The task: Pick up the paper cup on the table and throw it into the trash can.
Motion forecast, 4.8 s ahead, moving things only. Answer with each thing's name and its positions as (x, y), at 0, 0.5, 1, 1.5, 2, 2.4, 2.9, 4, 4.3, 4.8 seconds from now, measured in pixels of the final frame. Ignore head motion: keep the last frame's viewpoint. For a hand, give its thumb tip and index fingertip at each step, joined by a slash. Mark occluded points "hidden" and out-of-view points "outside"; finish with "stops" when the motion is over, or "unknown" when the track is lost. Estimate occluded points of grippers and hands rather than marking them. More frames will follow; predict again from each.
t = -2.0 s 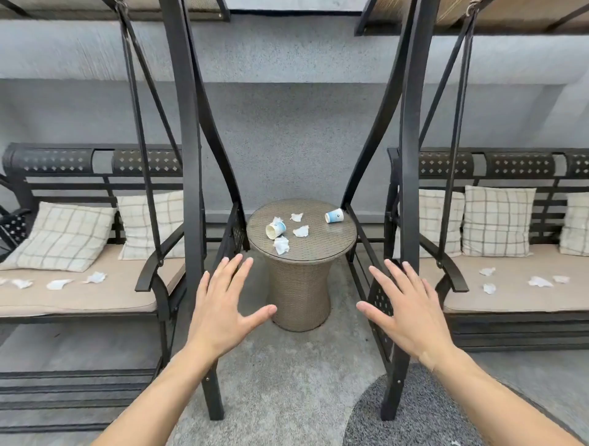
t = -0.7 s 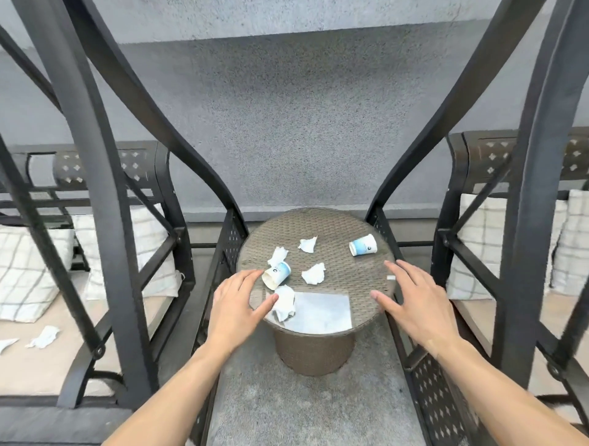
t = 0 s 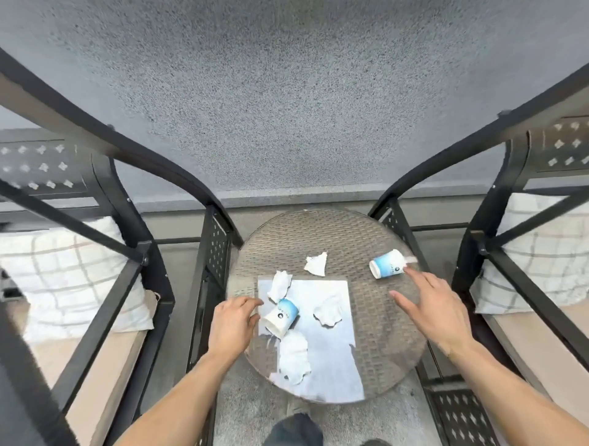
blue and white paper cup: (281, 317) (282, 315) (282, 314) (285, 312) (285, 290) (272, 313) outside hidden hidden hidden
blue and white paper cup: (387, 265) (387, 265) (387, 264) (386, 261) (364, 250) (329, 270) (282, 386) hidden hidden hidden
left hand: (257, 316)/(260, 302) (277, 321)/(271, 300) (288, 323)/(272, 304) (289, 319)/(274, 301) (289, 305)/(274, 277) (278, 333)/(263, 297) outside unknown
right hand: (393, 291)/(407, 269) (399, 265)/(415, 269) (384, 247)/(391, 268) (374, 252)/(387, 265) (353, 257)/(372, 247) (324, 293)/(334, 261) (287, 438)/(272, 376) unknown

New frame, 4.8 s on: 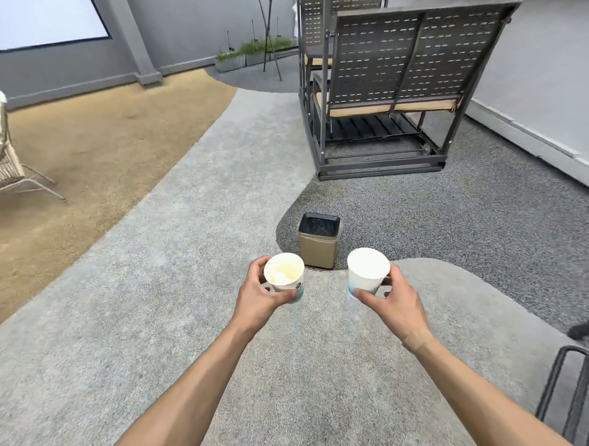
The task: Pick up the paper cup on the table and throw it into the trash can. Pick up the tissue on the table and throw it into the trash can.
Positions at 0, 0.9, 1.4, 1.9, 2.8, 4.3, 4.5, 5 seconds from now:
blue and white paper cup: (285, 275) (283, 164) (311, 145) (312, 161) (311, 223) hidden hidden hidden
blue and white paper cup: (366, 272) (325, 164) (344, 149) (343, 172) (329, 233) (327, 124) hidden hidden
left hand: (302, 294)/(275, 258) (290, 172)/(280, 154) (317, 151)/(307, 141) (317, 165)/(307, 157) (314, 225)/(306, 220) (356, 97)/(360, 81) (374, 94)/(383, 77) (460, 123)/(493, 108)
right hand: (352, 290)/(374, 261) (319, 177)/(336, 161) (338, 156)/(350, 146) (337, 171)/(348, 165) (324, 225)/(333, 227) (373, 98)/(392, 89) (392, 98)/(415, 89) (471, 142)/(518, 138)

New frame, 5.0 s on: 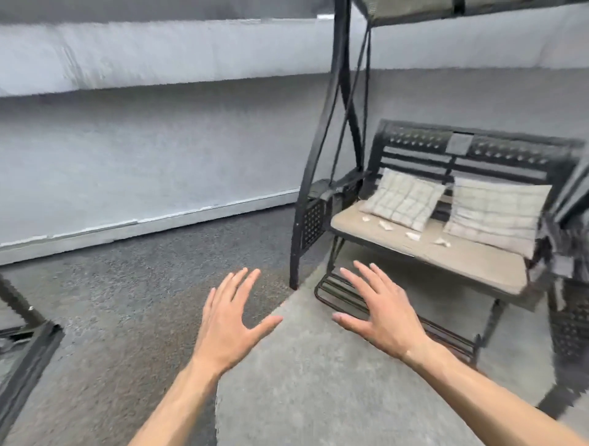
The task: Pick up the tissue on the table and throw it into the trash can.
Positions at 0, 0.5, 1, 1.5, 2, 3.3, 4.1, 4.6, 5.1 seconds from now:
left hand: (279, 316)/(257, 268) (436, 254)/(417, 218) (526, 237)/(514, 208) outside outside outside outside outside outside
right hand: (336, 314)/(343, 267) (488, 265)/(501, 232) (578, 258)/outside outside outside outside outside outside outside

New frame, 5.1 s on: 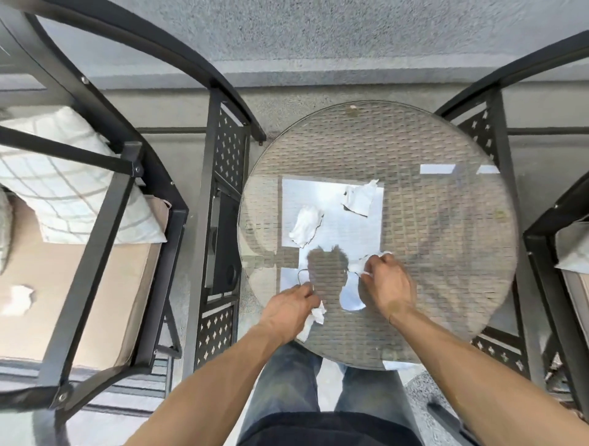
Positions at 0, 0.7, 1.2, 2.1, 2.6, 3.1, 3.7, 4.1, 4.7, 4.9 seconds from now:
large crumpled white tissue: (312, 317) (307, 249) (308, 250) (233, 318) outside outside outside outside outside outside
crumpled white tissue: (365, 264) (352, 201) (349, 217) (293, 261) outside outside outside outside outside outside
crumpled white tissue: (361, 198) (354, 194) (352, 213) hidden hidden hidden hidden hidden hidden hidden
left hand: (301, 305)/(316, 295) (306, 232)/(313, 207) (293, 236)/(302, 226) (210, 328)/(201, 314) outside outside unknown
right hand: (367, 274)/(371, 271) (359, 210)/(361, 180) (365, 220)/(361, 216) (311, 280)/(304, 266) outside outside outside outside outside outside

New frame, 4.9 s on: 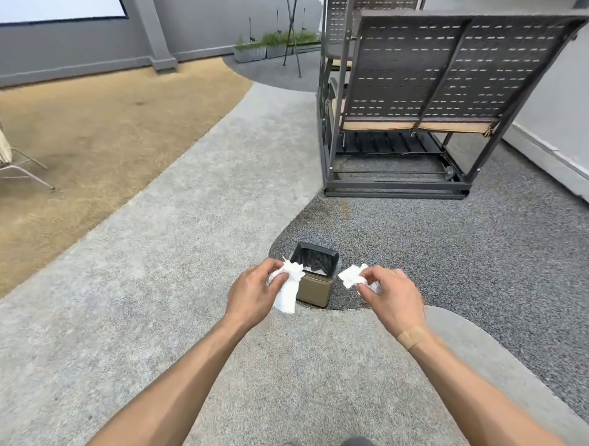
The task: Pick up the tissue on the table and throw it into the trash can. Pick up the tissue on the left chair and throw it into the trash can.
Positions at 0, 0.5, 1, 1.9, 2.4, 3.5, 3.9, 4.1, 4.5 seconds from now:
large crumpled white tissue: (288, 287) (300, 229) (303, 213) (303, 269) (312, 268) (312, 268) hidden hidden hidden
crumpled white tissue: (353, 276) (345, 224) (340, 215) (324, 271) (318, 272) (318, 272) hidden hidden hidden
left hand: (285, 273)/(282, 266) (297, 208)/(302, 203) (303, 193)/(304, 190) (301, 252)/(300, 252) (302, 254)/(301, 254) (409, 174)/(421, 152) (519, 198)/(545, 169) outside outside
right hand: (357, 285)/(360, 279) (349, 215)/(350, 210) (344, 197)/(344, 195) (327, 258)/(327, 257) (324, 257)/(325, 256) (431, 175)/(457, 168) (563, 219)/outside outside outside

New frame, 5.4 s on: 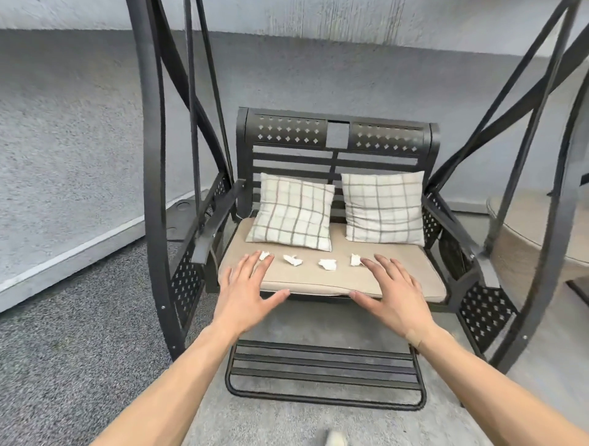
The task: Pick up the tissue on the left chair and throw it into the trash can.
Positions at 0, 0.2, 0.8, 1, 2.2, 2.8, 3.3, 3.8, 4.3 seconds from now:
small white tissue scrap: (293, 260) (293, 260) (293, 260) (293, 260) (294, 262) (268, 261) (272, 261) (310, 226) (368, 185)
crumpled white tissue: (328, 264) (328, 264) (328, 264) (328, 264) (324, 262) (347, 261) (353, 262) (374, 232) (430, 195)
crumpled white tissue: (356, 260) (356, 260) (356, 260) (356, 260) (356, 260) (359, 256) (359, 258) (375, 237) (431, 202)
left hand: (286, 288)/(269, 254) (299, 261)/(284, 234) (314, 222)/(306, 208) (306, 227)/(299, 214) (293, 259)/(294, 261) (269, 263)/(265, 260) (274, 261)/(272, 260) (311, 227)/(311, 225) (366, 190)/(373, 185)
right hand: (353, 291)/(364, 258) (356, 264)/(367, 240) (357, 215)/(362, 203) (351, 220)/(356, 212) (328, 262)/(326, 264) (348, 263)/(346, 260) (358, 261)/(355, 259) (383, 230)/(376, 230) (442, 197)/(435, 190)

